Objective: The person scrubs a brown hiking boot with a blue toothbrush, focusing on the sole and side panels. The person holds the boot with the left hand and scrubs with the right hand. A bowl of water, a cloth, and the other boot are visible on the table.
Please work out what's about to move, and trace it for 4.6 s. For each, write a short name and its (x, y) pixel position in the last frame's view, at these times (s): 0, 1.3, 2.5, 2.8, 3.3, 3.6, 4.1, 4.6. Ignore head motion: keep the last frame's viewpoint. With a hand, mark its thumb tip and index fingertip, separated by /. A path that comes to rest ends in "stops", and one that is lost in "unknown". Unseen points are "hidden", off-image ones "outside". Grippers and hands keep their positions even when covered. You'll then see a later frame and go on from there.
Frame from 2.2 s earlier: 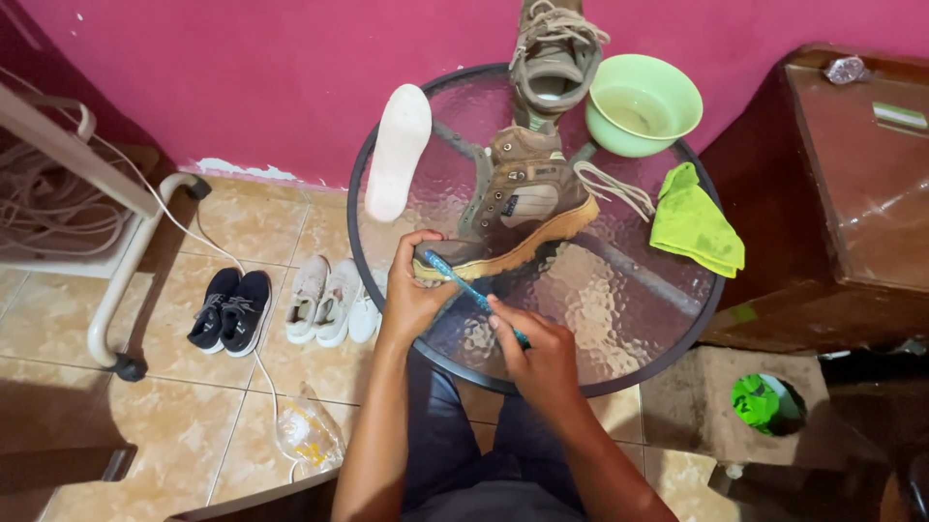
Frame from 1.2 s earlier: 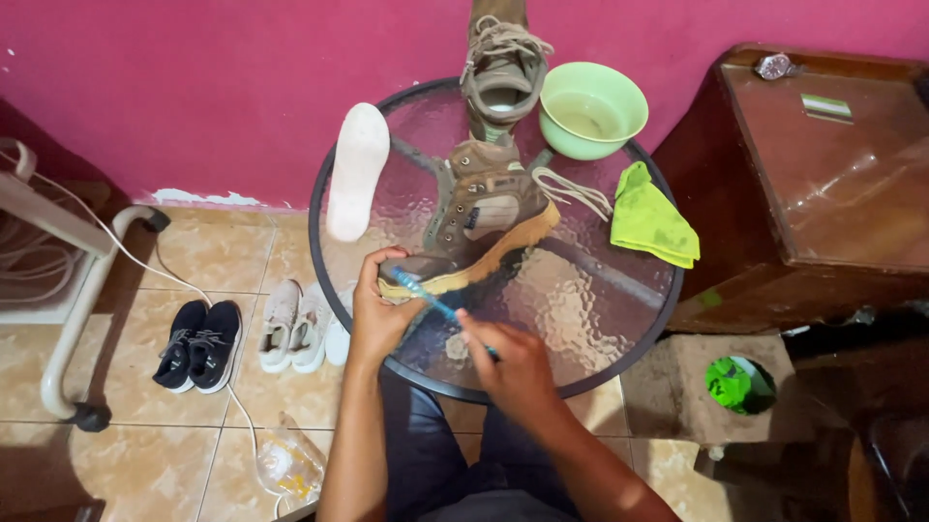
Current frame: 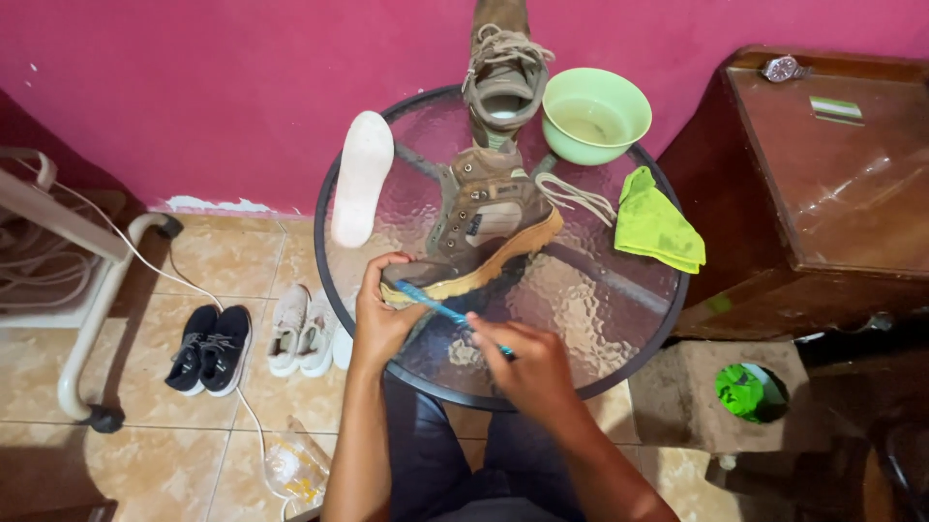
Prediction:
blue toothbrush: (453, 316) (474, 310) (536, 280) (506, 302) (548, 269) stops
right hand: (477, 338)/(469, 329) (493, 333)/(486, 317) (544, 309)/(541, 293) (518, 325)/(511, 312) (554, 293)/(553, 287) stops

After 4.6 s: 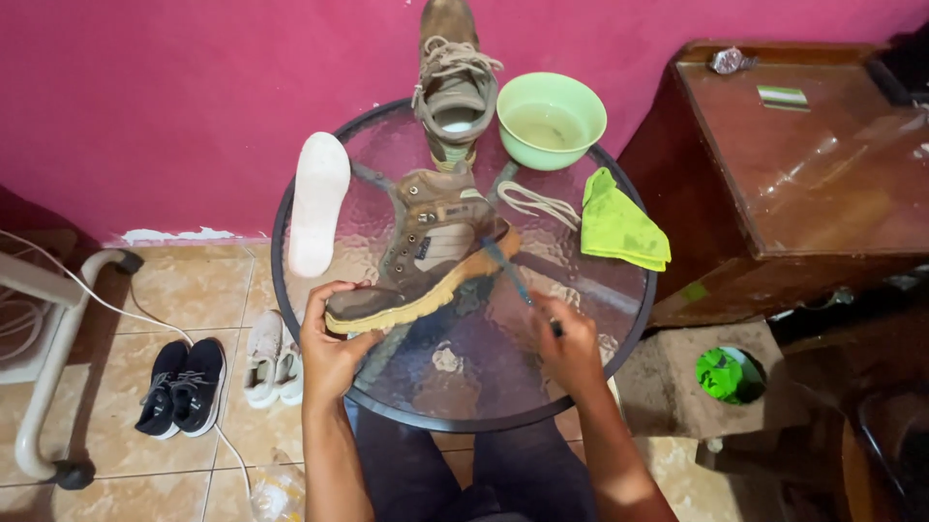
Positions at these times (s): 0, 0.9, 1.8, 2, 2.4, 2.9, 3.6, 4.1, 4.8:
blue toothbrush: (521, 287) (526, 285) (540, 282) (518, 300) (538, 287) (539, 290) (512, 316) (550, 280) (544, 278)
right hand: (529, 312)/(523, 304) (530, 311)/(531, 307) (547, 308)/(548, 306) (534, 316)/(533, 310) (553, 321)/(548, 324) (551, 323)/(548, 311) (521, 342)/(518, 331) (559, 301)/(556, 291) (556, 307)/(552, 292)

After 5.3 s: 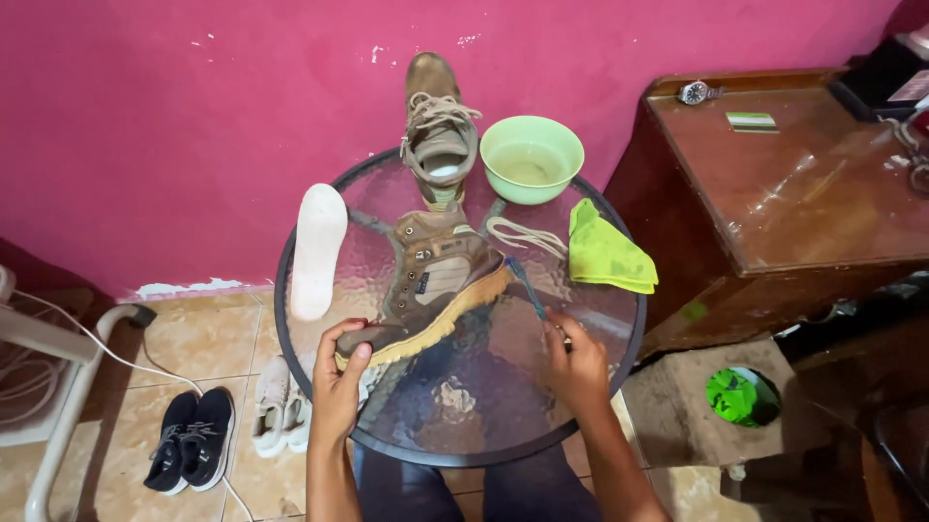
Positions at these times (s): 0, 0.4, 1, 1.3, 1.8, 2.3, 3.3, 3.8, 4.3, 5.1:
blue toothbrush: (537, 302) (513, 325) (525, 307) (514, 314) (510, 315) (505, 318) (528, 320) (538, 309) (520, 328) (533, 314)
left hand: (365, 345)/(361, 326) (374, 353)/(347, 322) (385, 358)/(355, 322) (386, 358)/(350, 322) (386, 359)/(350, 321) (387, 360)/(352, 321) (386, 359)/(356, 322) (391, 363)/(361, 328) (390, 362)/(360, 327) (380, 354)/(356, 323)
right hand: (550, 327)/(546, 313) (524, 343)/(524, 340) (536, 332)/(533, 318) (526, 341)/(522, 324) (522, 339)/(517, 319) (518, 339)/(512, 325) (544, 346)/(544, 335) (555, 338)/(551, 324) (529, 352)/(531, 348) (543, 337)/(540, 326)

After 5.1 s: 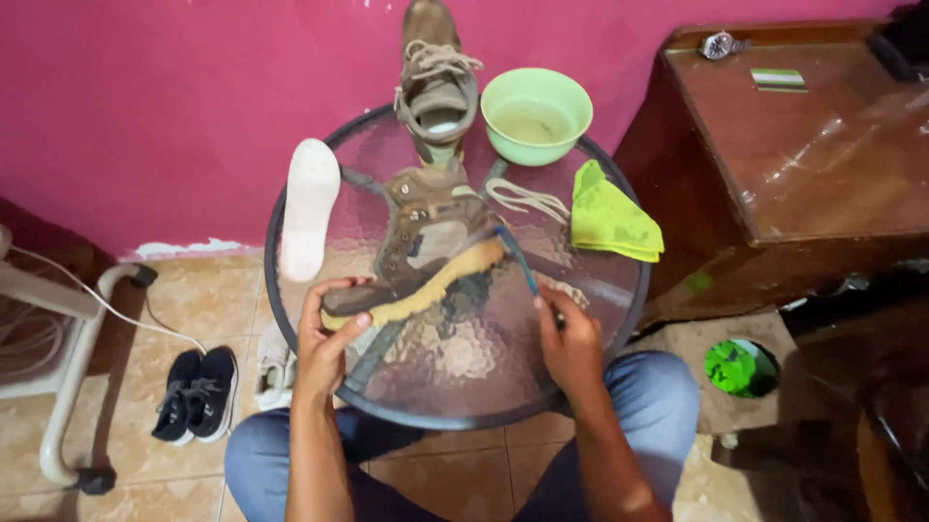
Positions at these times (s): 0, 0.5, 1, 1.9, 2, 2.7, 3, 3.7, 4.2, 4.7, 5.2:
blue toothbrush: (530, 277) (535, 282) (494, 299) (460, 326) (480, 307) (453, 317) (454, 320) (480, 312) (487, 324) (471, 327) (466, 332)
left hand: (370, 313)/(345, 282) (375, 315)/(350, 281) (381, 321)/(350, 285) (392, 335)/(353, 288) (390, 337)/(350, 291) (399, 338)/(350, 289) (394, 336)/(350, 287) (393, 332)/(348, 288) (386, 327)/(349, 293) stops
right hand: (539, 301)/(537, 290) (543, 294)/(545, 281) (504, 318)/(504, 312) (477, 353)/(469, 327) (497, 331)/(490, 306) (471, 336)/(460, 324) (468, 342)/(463, 329) (497, 339)/(493, 326) (508, 350)/(499, 332) (492, 352)/(479, 325) (488, 354)/(477, 331)

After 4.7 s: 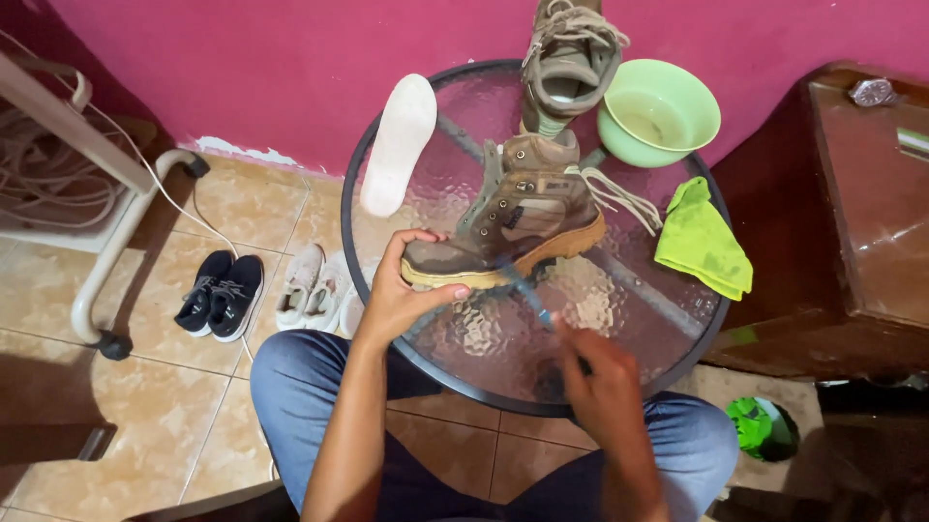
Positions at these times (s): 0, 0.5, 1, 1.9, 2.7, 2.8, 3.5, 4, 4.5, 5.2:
blue toothbrush: (543, 315) (538, 318) (557, 313) (503, 311) (478, 301) (455, 317) (455, 310) (458, 296) (468, 276) (469, 286)
right hand: (558, 346)/(552, 315) (555, 347)/(550, 320) (576, 343)/(571, 321) (520, 340)/(514, 314) (499, 329)/(492, 315) (482, 345)/(472, 333) (480, 338)/(471, 323) (480, 316)/(476, 312) (490, 302)/(489, 293) (497, 313)/(493, 305)

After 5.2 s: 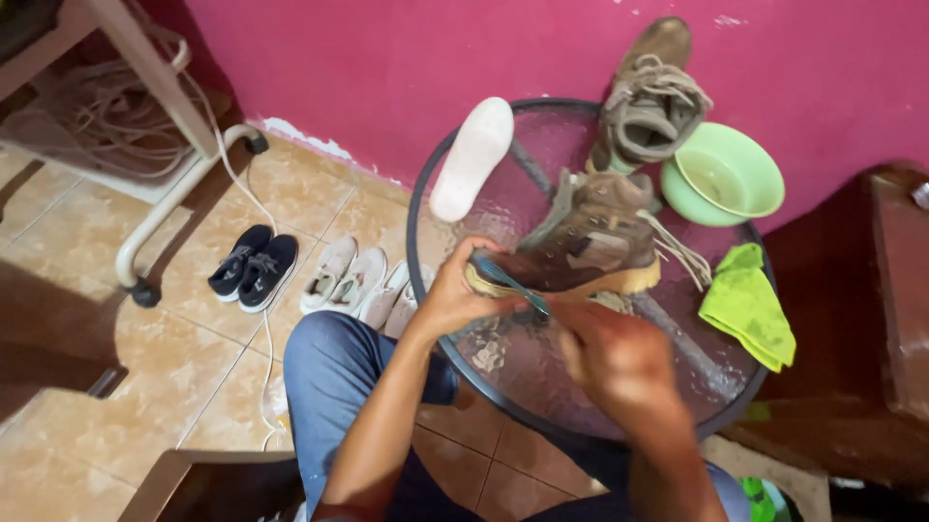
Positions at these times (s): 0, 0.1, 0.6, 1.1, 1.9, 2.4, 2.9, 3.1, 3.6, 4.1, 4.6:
blue toothbrush: (531, 297) (542, 305) (526, 300) (518, 293) (518, 293) (552, 322) (547, 316) (531, 302) (569, 310) (532, 303) (533, 296)
left hand: (528, 307)/(505, 249) (526, 306)/(506, 256) (525, 307)/(504, 251) (525, 303)/(503, 248) (517, 301)/(503, 248) (501, 302)/(508, 253) (516, 300)/(506, 247) stops
right hand: (554, 328)/(549, 320) (567, 327)/(569, 338) (544, 317)/(544, 319) (537, 313)/(540, 315) (538, 318)/(540, 323) (585, 339)/(568, 334) (571, 344)/(564, 332) (559, 329)/(552, 316) (597, 336)/(585, 321) (561, 324)/(545, 318) (563, 320)/(549, 319)

